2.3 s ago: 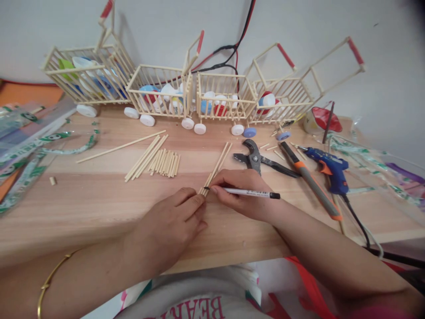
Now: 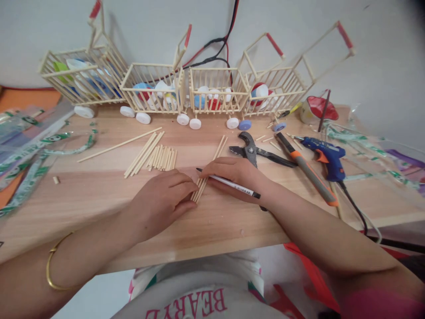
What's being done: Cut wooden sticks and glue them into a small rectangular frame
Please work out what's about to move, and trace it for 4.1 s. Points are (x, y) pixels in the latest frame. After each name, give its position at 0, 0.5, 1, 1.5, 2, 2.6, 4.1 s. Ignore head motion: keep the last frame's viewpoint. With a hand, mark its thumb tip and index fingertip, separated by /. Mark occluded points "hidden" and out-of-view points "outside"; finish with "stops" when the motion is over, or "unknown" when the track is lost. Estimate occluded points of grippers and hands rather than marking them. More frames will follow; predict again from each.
white marker pen with black ends: (228, 183) (235, 178) (240, 186) (213, 196) (218, 181) stops
right hand: (210, 179)/(201, 180) (220, 171)/(206, 168) (244, 168)/(235, 165) (210, 196)/(205, 195) stops

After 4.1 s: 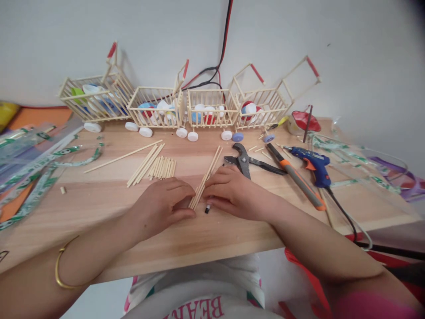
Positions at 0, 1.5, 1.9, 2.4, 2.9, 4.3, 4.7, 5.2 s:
thin dark red paintbrush: (308, 124) (316, 109) (372, 101) (359, 100) (345, 104) hidden (266, 167) (258, 171)
left hand: (195, 213)/(194, 199) (195, 215)/(189, 200) (195, 214)/(189, 200) (195, 215)/(190, 199) (196, 215)/(189, 202) (194, 211)/(188, 204) (195, 214)/(193, 207) (197, 219)/(198, 208)
right hand: (208, 201)/(203, 201) (307, 129)/(302, 125) (385, 93)/(364, 100) (363, 91)/(352, 102) (349, 99)/(340, 105) unknown

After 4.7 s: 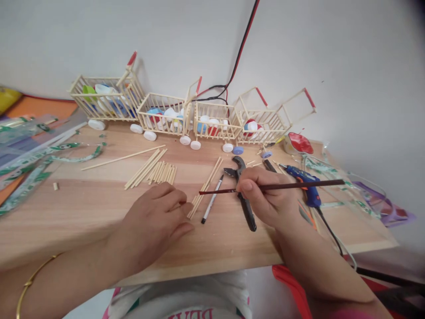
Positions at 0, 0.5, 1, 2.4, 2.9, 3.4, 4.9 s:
thin dark red paintbrush: (272, 187) (264, 190) (265, 191) (266, 194) (267, 193) (264, 193) (271, 197)
left hand: (193, 224)/(191, 216) (194, 228)/(196, 218) (198, 228)/(198, 221) (192, 226)/(196, 226) (193, 225)/(194, 225) stops
right hand: (242, 183)/(242, 195) (235, 187)/(238, 199) (235, 189)/(236, 200) (235, 191)/(237, 201) (235, 191)/(237, 202) (233, 191)/(235, 202) (239, 195)/(241, 205)

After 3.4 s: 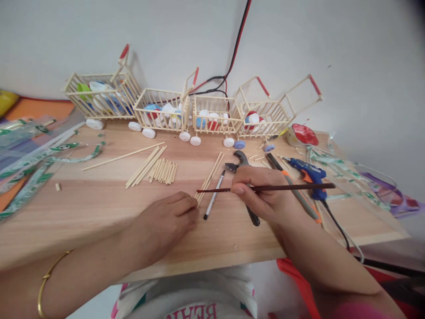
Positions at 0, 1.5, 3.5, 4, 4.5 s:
thin dark red paintbrush: (266, 188) (273, 191) (297, 130) (300, 129) (300, 129)
left hand: (195, 221)/(196, 223) (194, 222)/(195, 224) (177, 187)/(181, 181) (188, 204)/(195, 199) (198, 222)/(204, 216)
right hand: (234, 187)/(236, 197) (240, 190)/(243, 201) (304, 131)/(298, 127) (310, 150)/(301, 143) (276, 194)/(276, 182)

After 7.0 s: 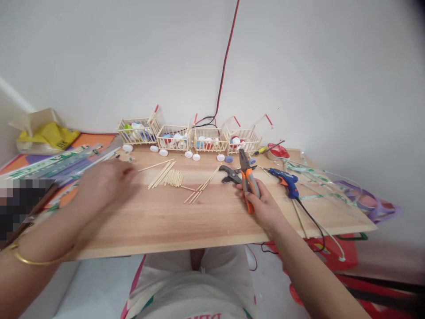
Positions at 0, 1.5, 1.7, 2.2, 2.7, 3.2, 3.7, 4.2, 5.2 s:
orange and grey pliers: (248, 177) (203, 176) (201, 178) (199, 179) (199, 181) (198, 182) (199, 183) (201, 185) (207, 191)
long wooden stick: (201, 184) (182, 162) (183, 165) (181, 168) (182, 170) (181, 171) (182, 172) (182, 173) (189, 181)
right hand: (244, 192)/(244, 181) (219, 197)/(209, 173) (218, 196)/(207, 175) (215, 195)/(203, 175) (217, 198)/(200, 182) (217, 199)/(199, 183) (218, 200)/(201, 185) (217, 199)/(202, 185) (211, 206)/(211, 208)

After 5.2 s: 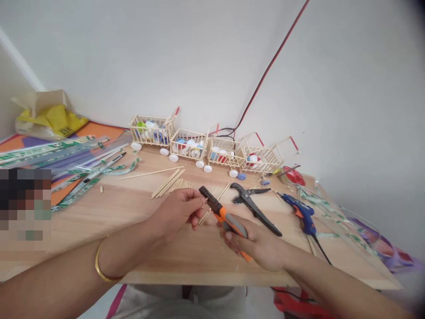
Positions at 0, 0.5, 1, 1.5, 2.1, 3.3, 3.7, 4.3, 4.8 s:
orange and grey pliers: (224, 217) (227, 213) (239, 216) (235, 212) (281, 213) (283, 222) stops
long wooden stick: (205, 201) (206, 198) (205, 195) (201, 193) (209, 194) (187, 190) (198, 197) (213, 205) (210, 204)
long wooden stick: (214, 206) (214, 206) (214, 206) (214, 206) (214, 206) (230, 200) (233, 203) (226, 207) (220, 205)
left hand: (208, 200)/(205, 206) (210, 198)/(206, 203) (209, 198)/(205, 197) (206, 193)/(201, 193) (213, 199)/(208, 196) (203, 191)/(205, 190) (205, 199)/(206, 202) (218, 206)/(216, 211) (216, 208)/(211, 206)
right hand: (225, 235)/(223, 237) (227, 229)/(224, 227) (249, 237)/(231, 224) (245, 228)/(229, 224) (282, 225)/(283, 213) (228, 188)/(226, 191) (228, 192)/(228, 193) (216, 204)/(217, 204) (208, 223)/(211, 193)

